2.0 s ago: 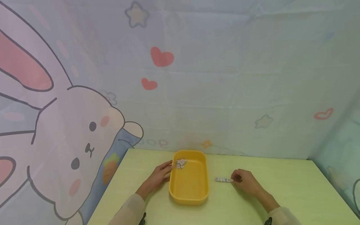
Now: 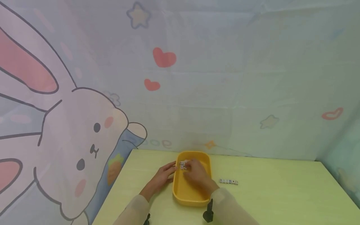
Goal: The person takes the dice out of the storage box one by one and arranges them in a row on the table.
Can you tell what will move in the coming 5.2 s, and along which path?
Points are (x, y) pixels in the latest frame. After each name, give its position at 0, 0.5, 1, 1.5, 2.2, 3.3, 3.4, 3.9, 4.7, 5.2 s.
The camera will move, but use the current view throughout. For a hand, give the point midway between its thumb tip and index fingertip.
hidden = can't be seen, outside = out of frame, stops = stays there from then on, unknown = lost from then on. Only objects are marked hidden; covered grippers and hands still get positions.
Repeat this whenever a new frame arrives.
small white die: hidden hidden (185, 173) (190, 174) (228, 168) (239, 181) (239, 181) (239, 182) stops
right hand: (184, 167) (184, 167) (185, 171) (189, 172) (224, 166) (234, 178) stops

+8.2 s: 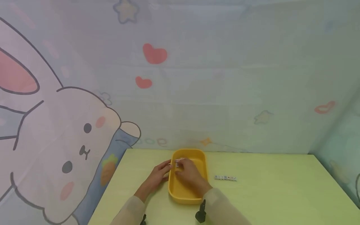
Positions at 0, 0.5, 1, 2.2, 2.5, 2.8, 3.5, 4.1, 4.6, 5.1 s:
small white die: hidden hidden (178, 172) (178, 173) (178, 174) (178, 174) (218, 162) (238, 176) stops
right hand: (176, 165) (177, 166) (178, 169) (178, 171) (178, 171) (178, 171) (214, 160) (234, 173) stops

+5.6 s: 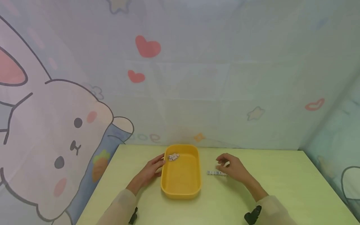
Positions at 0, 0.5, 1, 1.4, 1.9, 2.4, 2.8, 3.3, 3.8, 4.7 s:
small white die: hidden hidden hidden hidden hidden hidden (171, 168) (171, 169) (180, 167) (236, 176)
right hand: (213, 161) (179, 152) (170, 155) (170, 159) (169, 161) (170, 160) (170, 164) (170, 166) (179, 163) (231, 172)

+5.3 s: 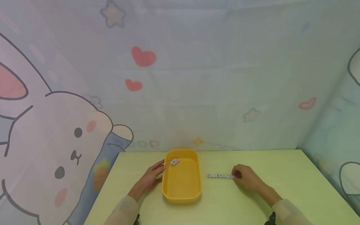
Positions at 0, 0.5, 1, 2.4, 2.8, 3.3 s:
right hand: (229, 173) (207, 165) (178, 156) (172, 165) (173, 166) (173, 169)

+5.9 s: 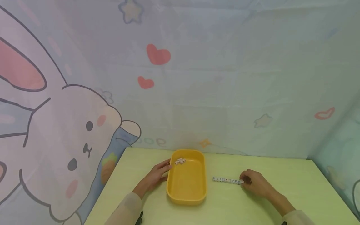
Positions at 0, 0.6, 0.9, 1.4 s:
small white die: (242, 182) (242, 176) stops
right hand: (235, 178) (202, 158) (184, 153) (178, 154)

